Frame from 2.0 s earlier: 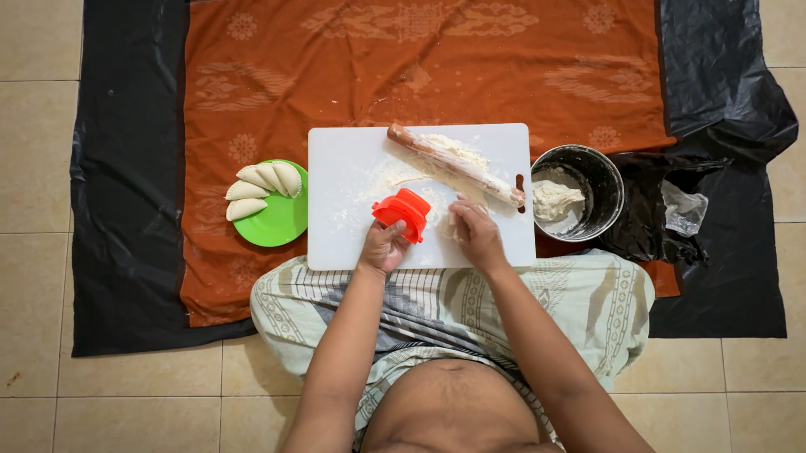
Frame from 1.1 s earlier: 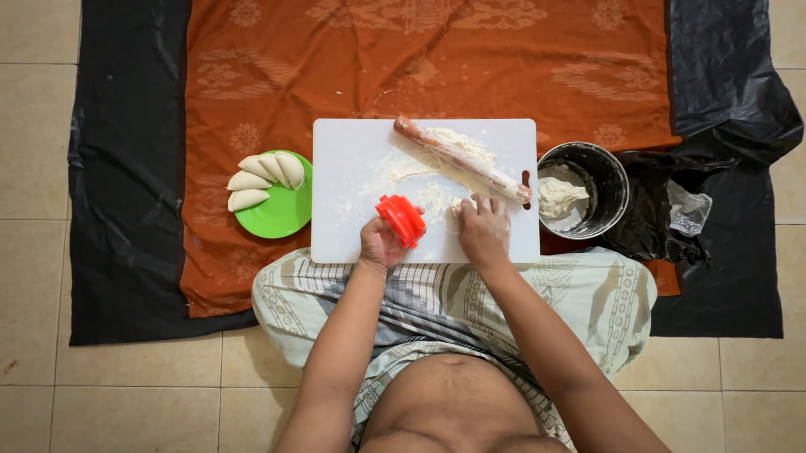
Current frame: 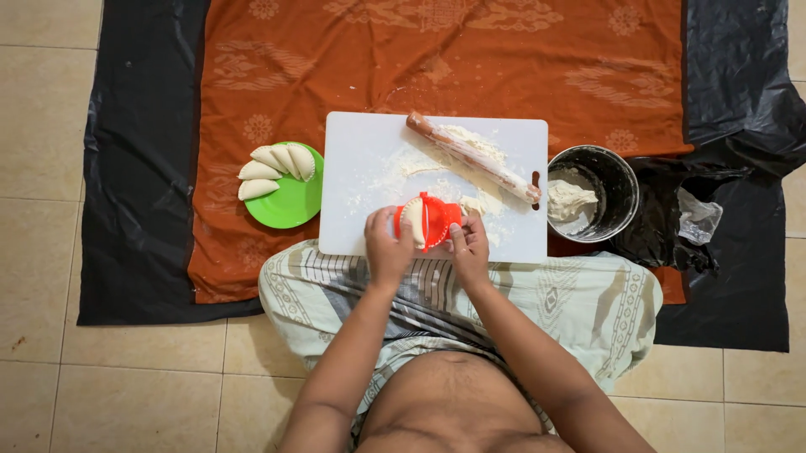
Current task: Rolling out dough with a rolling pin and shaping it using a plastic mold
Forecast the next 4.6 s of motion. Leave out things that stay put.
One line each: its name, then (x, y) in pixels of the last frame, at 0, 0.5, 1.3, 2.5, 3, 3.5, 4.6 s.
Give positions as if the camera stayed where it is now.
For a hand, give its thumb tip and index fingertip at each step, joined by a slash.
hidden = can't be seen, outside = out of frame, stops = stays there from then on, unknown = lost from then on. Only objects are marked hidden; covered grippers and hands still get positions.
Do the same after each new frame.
red plastic dumpling mold: (428, 221) (422, 212) (414, 219) (354, 161) (355, 154) stops
crescent-shaped dumpling: (412, 220) (391, 215) (313, 161) stops
left hand: (407, 225)/(398, 211) (393, 210)/(386, 197) (319, 168)/(300, 161) (344, 160)/(333, 152) (438, 207)/(440, 181) (485, 222)/(484, 199) (482, 217)/(479, 199)
right hand: (457, 225)/(456, 224) (436, 228)/(441, 223) (450, 222)/(452, 214) (476, 232)/(484, 224) (474, 212)/(482, 205) (576, 198)/(597, 189) (588, 194)/(597, 183)

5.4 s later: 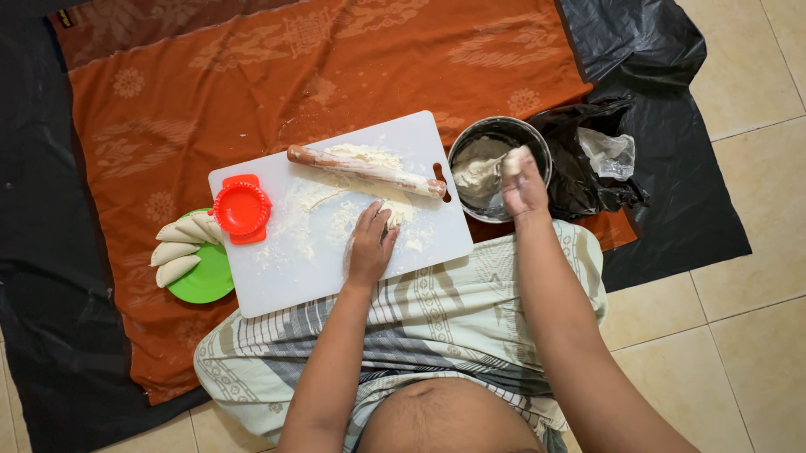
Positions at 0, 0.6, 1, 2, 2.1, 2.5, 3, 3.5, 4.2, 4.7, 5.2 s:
small lump of dough trimmings: hidden (376, 214) (380, 242) hidden hidden hidden hidden hidden hidden hidden hidden
palm-sized piece of dough: (515, 162) (484, 187) (391, 235) (351, 258) (337, 262) (367, 258) (401, 244) (344, 270) (392, 258) (333, 266) (392, 252)
left hand: (397, 229)/(389, 211) (380, 223)/(368, 209) (391, 249)/(364, 232) (346, 237)/(359, 238) (341, 231)/(353, 253) (344, 239)/(354, 229) (346, 252)/(362, 235) (330, 240)/(347, 259) (345, 273)/(356, 252) (321, 235)/(344, 261) (320, 269)/(340, 250)
right hand: (520, 157)/(523, 150) (482, 183)/(487, 170) (406, 221)/(380, 215) (402, 241)/(366, 226) (399, 240)/(372, 226) (369, 252)/(359, 252) (397, 218)/(396, 241) (380, 272)/(365, 264) (399, 233)/(383, 243) (394, 270)/(362, 258) (369, 246)/(382, 242)

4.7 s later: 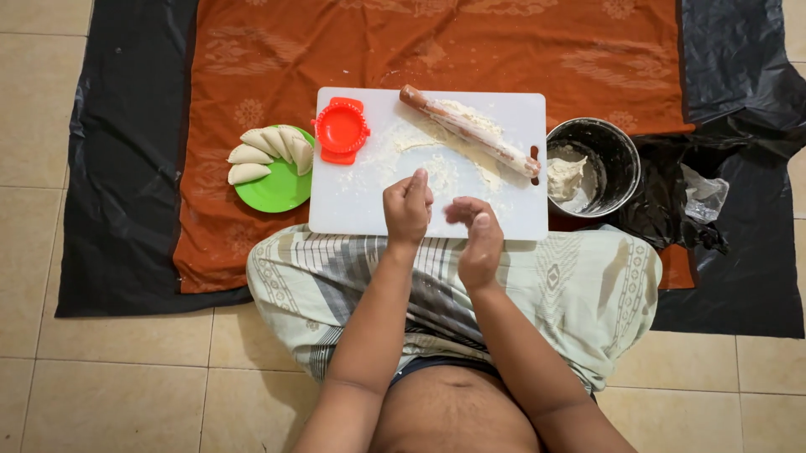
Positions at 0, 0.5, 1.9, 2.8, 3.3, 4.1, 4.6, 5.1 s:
palm-sized piece of dough: (421, 201) (472, 211) (468, 209) (457, 201) (450, 195) (489, 211) (418, 198) hidden
left hand: (421, 168)/(432, 201) (432, 186)/(434, 189) (432, 182)/(444, 179) (422, 174)/(434, 180) (438, 185)/(443, 181) (442, 186)/(450, 186) (421, 175)/(433, 191) (452, 185)/(456, 184)
right hand: (488, 217)/(456, 200) (453, 198)/(464, 200) (478, 187)/(470, 194) (449, 200)/(443, 206) (484, 200)/(457, 170) (474, 191)/(478, 204) (458, 211)/(442, 189) (476, 204)/(462, 216)

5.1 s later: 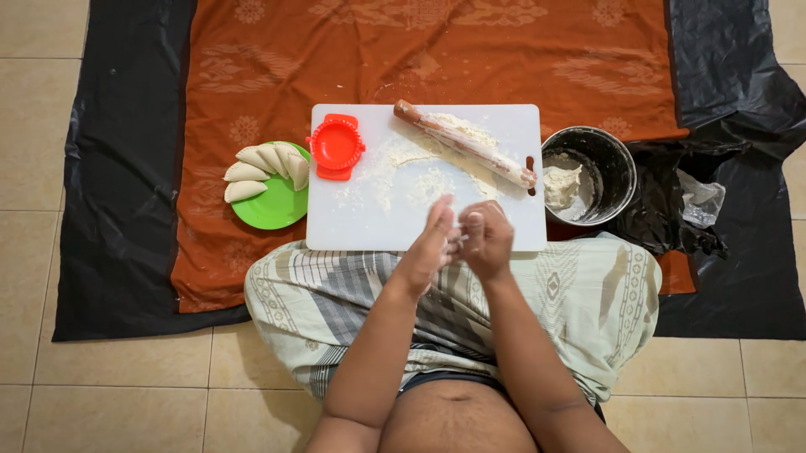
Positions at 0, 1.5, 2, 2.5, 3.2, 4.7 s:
palm-sized piece of dough: hidden (485, 226) (416, 222) (417, 219) (419, 215) (433, 227)
left hand: (449, 202)/(452, 198) (447, 207)/(456, 204) (408, 189)/(426, 216) (432, 206)/(447, 207) (408, 185)/(426, 202) (415, 194)/(435, 208)
right hand: (473, 215)/(460, 227) (486, 200)/(478, 230) (464, 221)/(450, 214) (460, 215)/(459, 233) (463, 228)/(443, 216) (471, 253)/(446, 216)

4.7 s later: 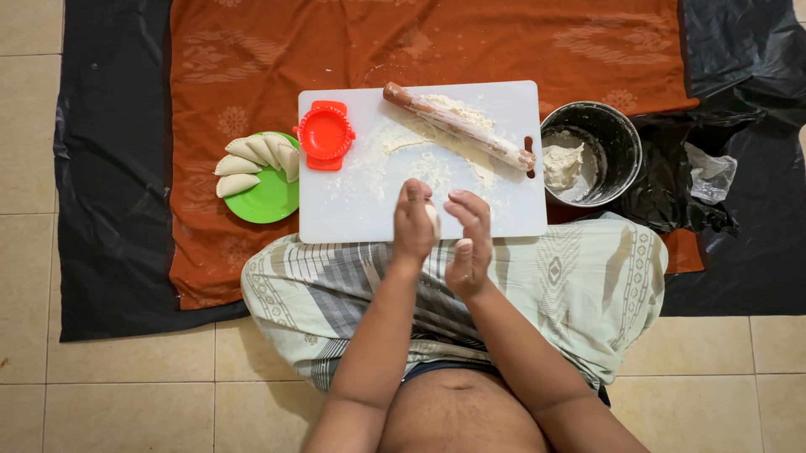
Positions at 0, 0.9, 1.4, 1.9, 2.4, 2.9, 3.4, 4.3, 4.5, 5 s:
palm-sized piece of dough: (429, 218) (447, 203) (450, 222) (488, 225) (412, 215) hidden hidden (459, 247) stops
left hand: (409, 184)/(431, 197) (453, 195)/(448, 180) (434, 185)/(439, 189) (446, 203)/(448, 198) (415, 189)/(425, 203) (433, 221)/(436, 211) (429, 234)/(440, 237) (427, 246)/(428, 246) stops
right hand: (468, 244)/(442, 206) (484, 213)/(462, 183) (467, 236)/(443, 200) (478, 206)/(474, 231) (465, 233)/(436, 218) (451, 257)/(431, 243) (441, 232)/(458, 240) (428, 236)/(444, 247) (434, 240)/(449, 249) (427, 247)/(446, 257)

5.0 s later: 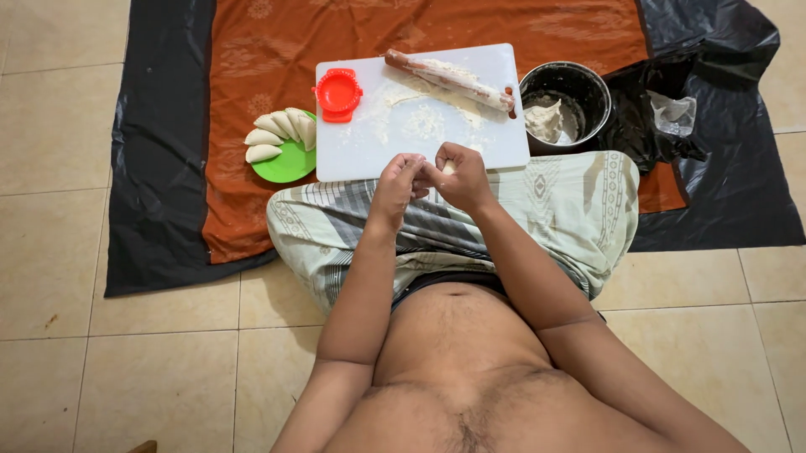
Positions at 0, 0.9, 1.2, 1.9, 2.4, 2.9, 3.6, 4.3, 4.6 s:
palm-sized piece of dough: (450, 167) (449, 171) (452, 174) (450, 167) hidden hidden hidden (433, 137) (417, 141)
left hand: (420, 157)/(422, 162) (418, 158)/(420, 160) (422, 159)/(424, 162) (413, 151)/(420, 157) (426, 150)/(432, 154) (409, 129)/(425, 146) (420, 140)/(435, 133) (444, 136)/(438, 127) (412, 103)/(423, 136)
right hand: (423, 163)/(439, 171) (421, 168)/(441, 174) (425, 171)/(443, 175) (424, 163)/(441, 168) (445, 139)/(447, 146) (445, 143)/(431, 144) (446, 136)/(451, 150) (462, 137)/(445, 127) (440, 161)/(425, 141)

